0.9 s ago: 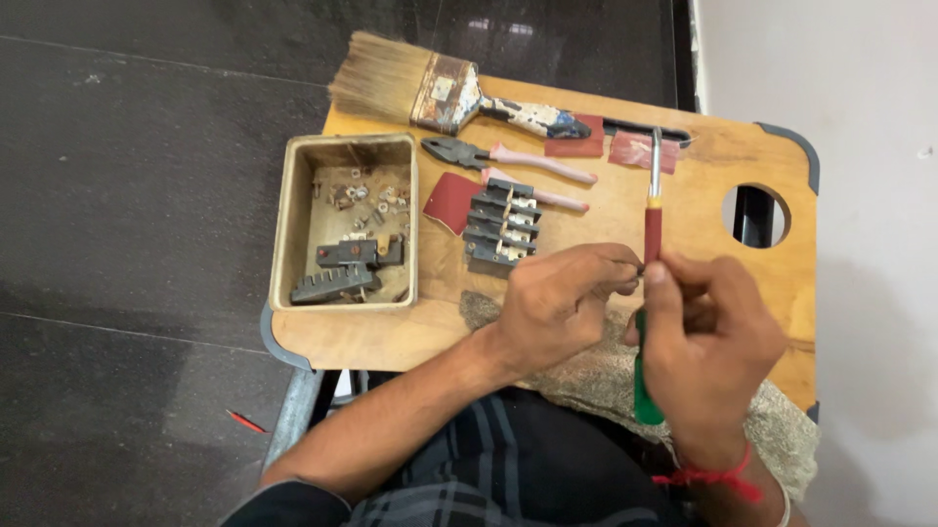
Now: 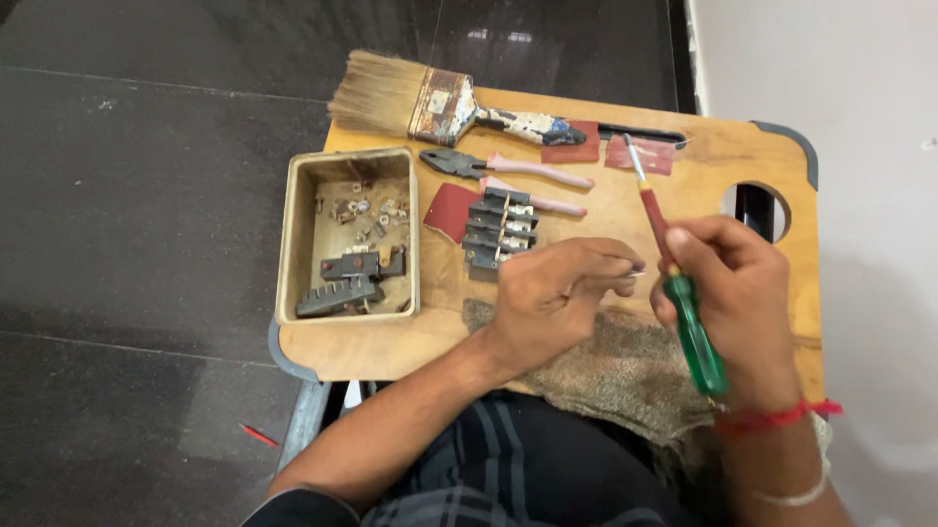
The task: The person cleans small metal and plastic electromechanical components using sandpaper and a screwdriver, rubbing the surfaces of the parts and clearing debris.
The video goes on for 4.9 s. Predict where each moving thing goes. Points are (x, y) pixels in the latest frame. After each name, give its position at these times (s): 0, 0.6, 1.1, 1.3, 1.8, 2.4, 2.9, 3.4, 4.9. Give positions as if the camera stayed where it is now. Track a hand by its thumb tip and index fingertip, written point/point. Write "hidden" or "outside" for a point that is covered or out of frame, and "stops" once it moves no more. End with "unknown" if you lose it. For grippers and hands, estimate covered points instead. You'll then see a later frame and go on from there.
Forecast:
green-handled screwdriver with red sandpaper-wrapped shaft: (668, 258) (647, 269) (637, 290) (667, 246) (625, 276) (640, 273) (632, 265) (638, 265) (652, 264)
left hand: (611, 277)/(627, 273) (597, 280)/(618, 275) (604, 261)/(614, 258) (619, 274)/(621, 269) (605, 268)/(610, 257) (609, 273)/(618, 263) (600, 246)/(605, 238) (619, 267)/(628, 260) (611, 273)/(624, 264)
right hand: (675, 239)/(666, 243) (644, 290)/(657, 288) (640, 291)/(647, 292) (679, 246)/(673, 245) (636, 292)/(640, 285) (646, 282)/(650, 277) (636, 280)/(637, 277) (641, 282)/(645, 276) (674, 261)/(661, 258)

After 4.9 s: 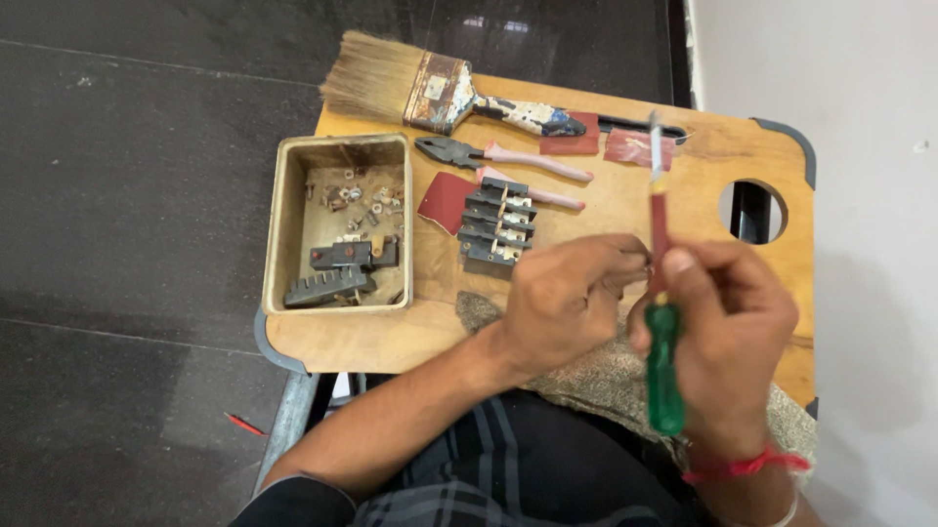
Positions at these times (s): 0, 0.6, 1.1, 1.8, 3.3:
green-handled screwdriver with red sandpaper-wrapped shaft: (660, 258) (656, 271) (662, 263) (649, 268) (680, 289)
small thin metal contact strip: (648, 268) hidden hidden (639, 267) (672, 300)
left hand: (617, 267)/(631, 257) (618, 264)/(629, 263) (611, 267)/(626, 267) (604, 263)/(620, 261) (663, 317)/(659, 292)
right hand: (683, 255)/(669, 251) (660, 289)/(670, 286) (657, 285)/(671, 275) (653, 277)/(657, 272) (689, 304)/(679, 286)

